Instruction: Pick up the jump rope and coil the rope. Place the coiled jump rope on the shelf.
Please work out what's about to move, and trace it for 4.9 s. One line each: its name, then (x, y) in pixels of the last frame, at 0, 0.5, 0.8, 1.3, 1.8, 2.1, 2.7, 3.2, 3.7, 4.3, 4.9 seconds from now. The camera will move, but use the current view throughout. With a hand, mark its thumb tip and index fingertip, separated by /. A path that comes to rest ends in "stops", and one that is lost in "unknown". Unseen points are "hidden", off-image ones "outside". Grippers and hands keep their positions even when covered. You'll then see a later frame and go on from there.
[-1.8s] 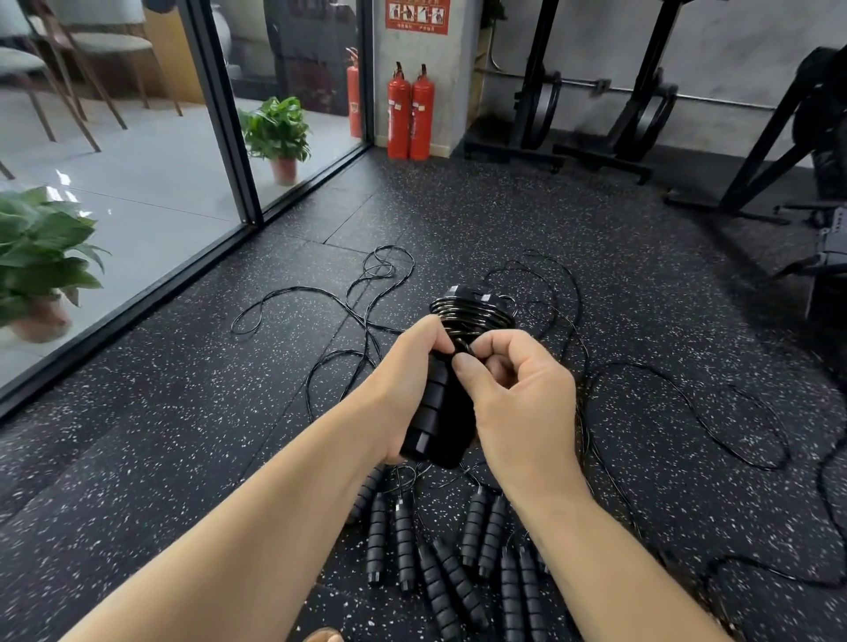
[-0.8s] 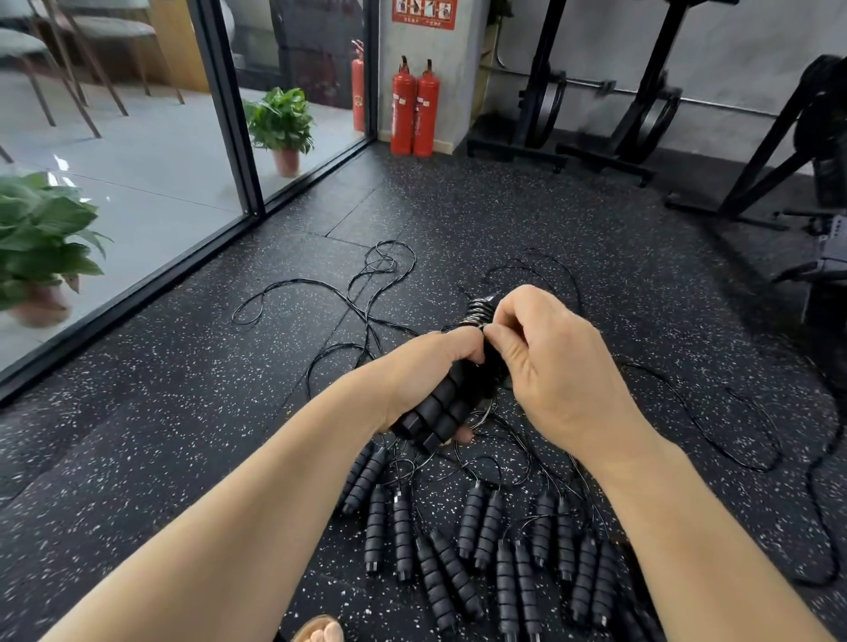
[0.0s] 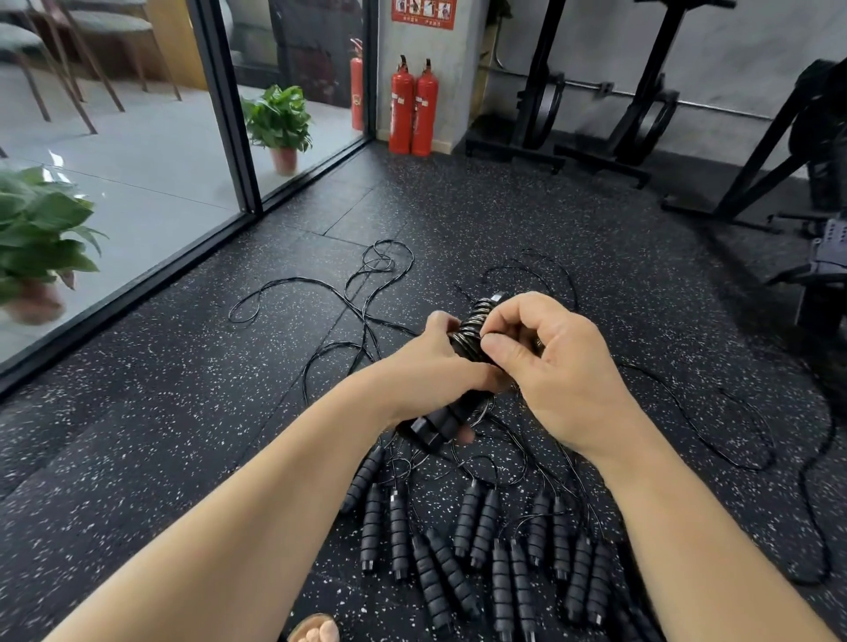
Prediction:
black jump rope with foam handles: (468, 355) (469, 351) (471, 350) (472, 352) (466, 348) (485, 342) (557, 362) (642, 416) outside hidden hidden
left hand: (509, 380)/(474, 333) (514, 372)/(487, 369) (518, 374)/(484, 328) (501, 387)/(469, 325) (472, 379)/(447, 315) (494, 367)/(449, 287) (545, 359)/(522, 329) (606, 421)/(626, 390) outside unknown
right hand: (485, 342)/(482, 343) (478, 330)/(475, 331) (481, 327)/(479, 331) (497, 304)/(489, 285) (509, 323)/(497, 308) (477, 324)/(477, 352) (555, 334)/(551, 348) (621, 380)/(619, 382) outside unknown

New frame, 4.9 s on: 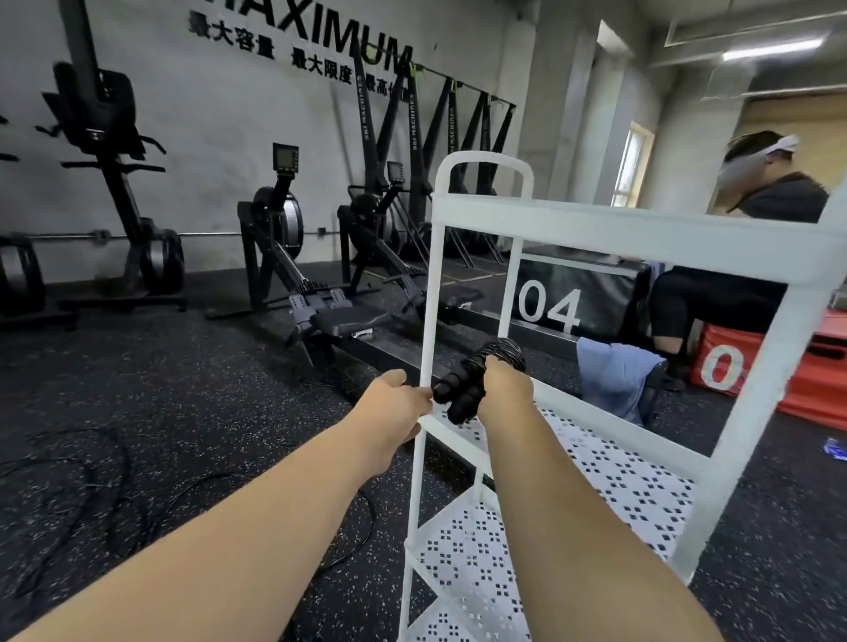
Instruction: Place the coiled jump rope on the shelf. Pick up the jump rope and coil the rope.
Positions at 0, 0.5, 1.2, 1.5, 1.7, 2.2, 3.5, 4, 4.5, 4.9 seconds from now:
black jump rope with foam handles: (476, 376) (468, 394) (466, 398) (474, 399) (474, 399) hidden hidden hidden hidden hidden
left hand: (424, 411)/(424, 384) (416, 419)/(392, 385) (386, 419)/(369, 378) (323, 401)/(333, 385) (231, 386)/(236, 385) outside outside outside outside outside
right hand: (485, 362)/(483, 380) (472, 377)/(481, 401) (480, 379)/(490, 396) (397, 365)/(403, 376) (285, 373)/(289, 399) outside outside outside outside outside

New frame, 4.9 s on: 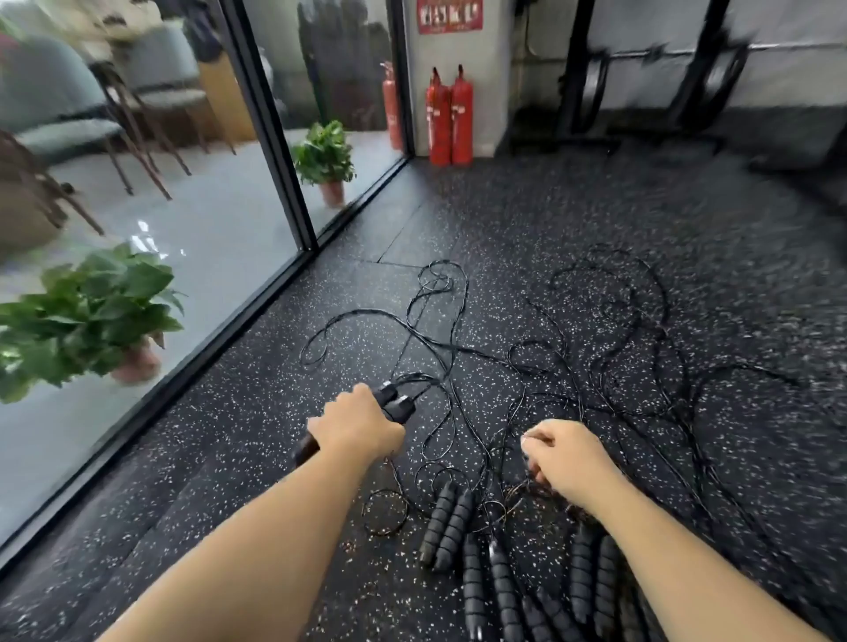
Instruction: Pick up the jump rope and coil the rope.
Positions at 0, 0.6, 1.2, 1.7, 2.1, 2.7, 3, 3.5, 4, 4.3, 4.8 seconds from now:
black jump rope with foam handles: (371, 416) (516, 394) (345, 265) outside (697, 177) (662, 366) (664, 509) (504, 388) (608, 406) (657, 472) hidden
left hand: (389, 426)/(366, 404) (495, 457)/(492, 372) (452, 267)/(430, 245) outside (798, 107)/(717, 94) (669, 303)/(626, 275) (618, 377)/(611, 360) (542, 382)/(515, 361) (614, 456)/(575, 392) (640, 526)/(575, 419) outside/(791, 514)
right hand: (526, 440)/(517, 450) (618, 428)/(592, 352) (760, 529)/(768, 569) outside outside outside unknown

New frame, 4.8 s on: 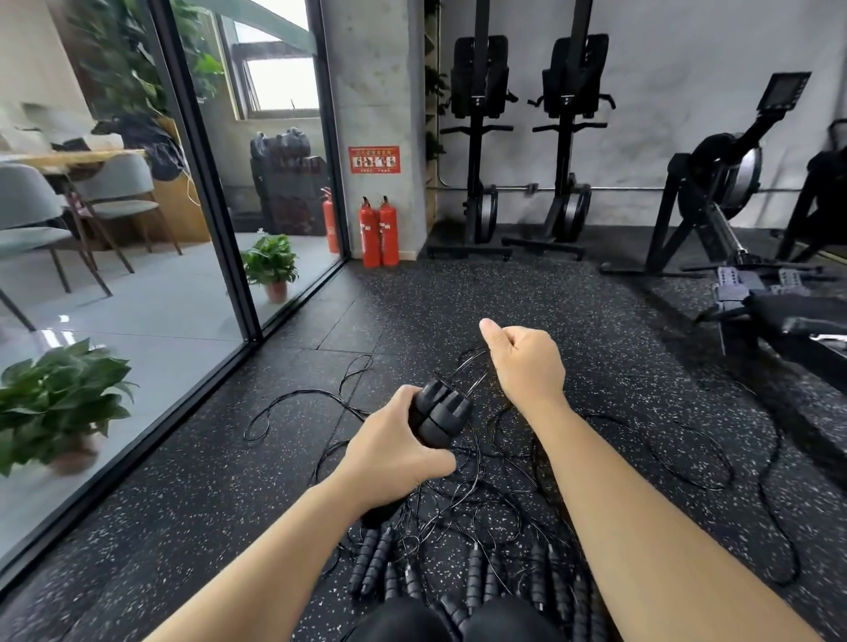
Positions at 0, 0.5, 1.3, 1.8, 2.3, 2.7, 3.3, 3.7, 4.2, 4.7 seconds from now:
black jump rope with foam handles: (421, 437) (423, 470) (450, 470) (443, 454) (429, 413) (393, 404) (385, 394) (419, 419) (392, 399) (360, 388)
left hand: (448, 461)/(431, 421) (483, 487)/(450, 434) (488, 468)/(505, 450) (475, 489)/(511, 446) (464, 440)/(456, 413) (432, 402)/(418, 393) (374, 408)/(387, 378) (405, 431)/(417, 413) (425, 405)/(414, 397) (386, 394)/(374, 389)
right hand: (486, 318)/(510, 364) (479, 301)/(513, 347) (482, 273)/(515, 321) (497, 296)/(514, 349) (457, 394)/(459, 410) (459, 375)/(457, 387) (387, 326)/(437, 344) (408, 344)/(462, 369) (448, 355)/(462, 399) (429, 356)/(455, 390)

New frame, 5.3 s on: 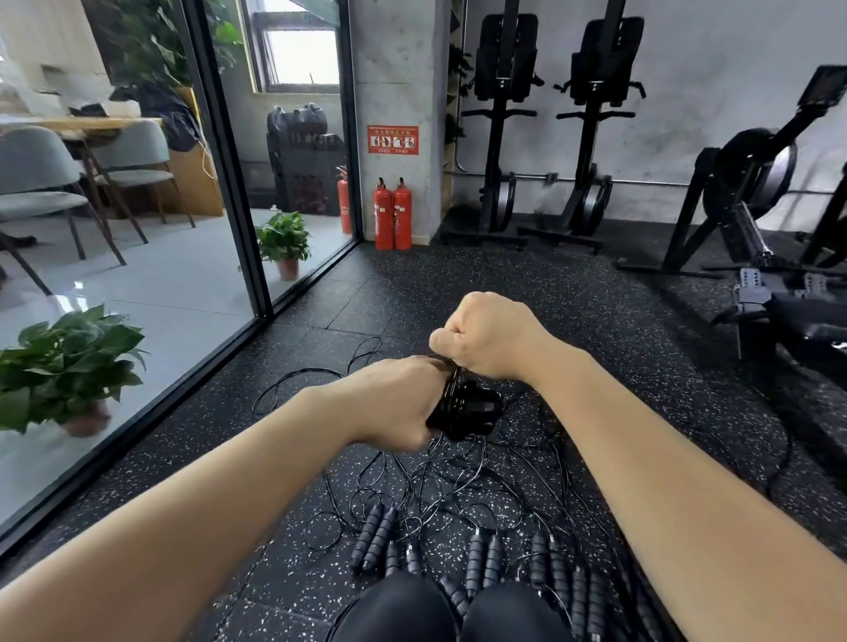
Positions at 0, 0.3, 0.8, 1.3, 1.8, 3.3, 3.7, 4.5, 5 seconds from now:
black jump rope with foam handles: (443, 406) (450, 404) (410, 389) (437, 370) (409, 354) (472, 361) (465, 390) (512, 453) (518, 453)
left hand: (430, 419)/(430, 405) (449, 438)/(452, 419) (443, 404)/(438, 399) (456, 412)/(417, 352) (394, 368)/(382, 344) (480, 377)/(468, 352) (464, 403)/(450, 388) (489, 461)/(497, 435) (508, 458)/(515, 435)
right hand: (434, 332)/(479, 354) (436, 361)/(452, 389) (442, 355)/(456, 381) (453, 330)/(456, 372) (451, 374)/(462, 405) (501, 372)/(493, 389) (493, 408)/(507, 433) (497, 391)/(543, 420) (498, 393)/(522, 424)

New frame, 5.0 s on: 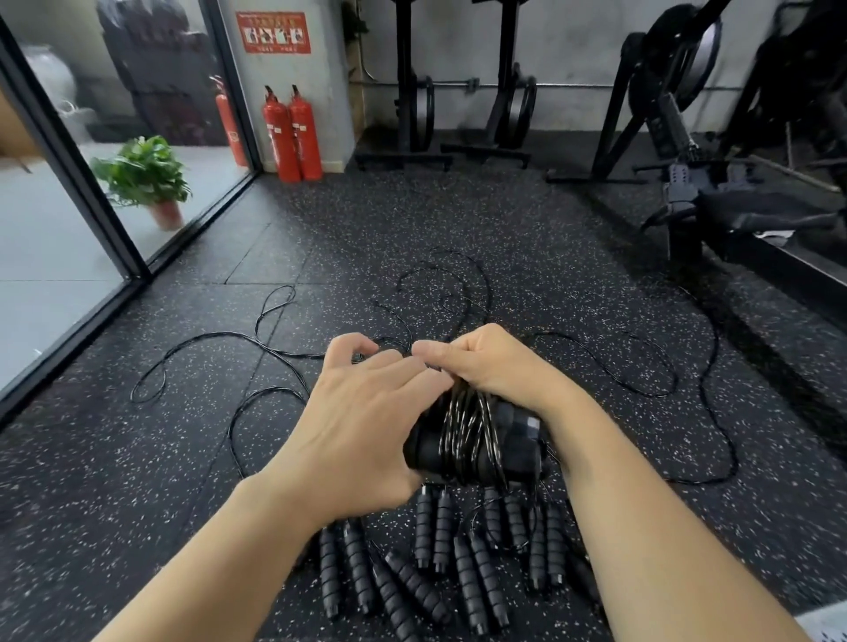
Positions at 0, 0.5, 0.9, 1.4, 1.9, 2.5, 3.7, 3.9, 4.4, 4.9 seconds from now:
black jump rope with foam handles: (447, 434) (380, 348) (379, 343) (380, 341) (324, 357) (439, 429) (312, 342) (352, 371) (431, 415) (384, 341)
left hand: (433, 448)/(441, 407) (380, 372)/(351, 352) (374, 375)/(350, 322) (364, 374)/(348, 338) (299, 379)/(294, 338) (369, 453)/(414, 402) (289, 373)/(280, 342) (335, 380)/(338, 343) (381, 428)/(427, 377) (359, 374)/(366, 323)
right hand: (411, 347)/(451, 388) (404, 355)/(413, 382) (378, 315)/(409, 375) (389, 309)/(417, 375) (351, 338)/(391, 385) (396, 342)/(445, 385) (343, 371)/(385, 386) (350, 366)/(400, 381) (393, 327)/(446, 371) (445, 342)/(429, 355)

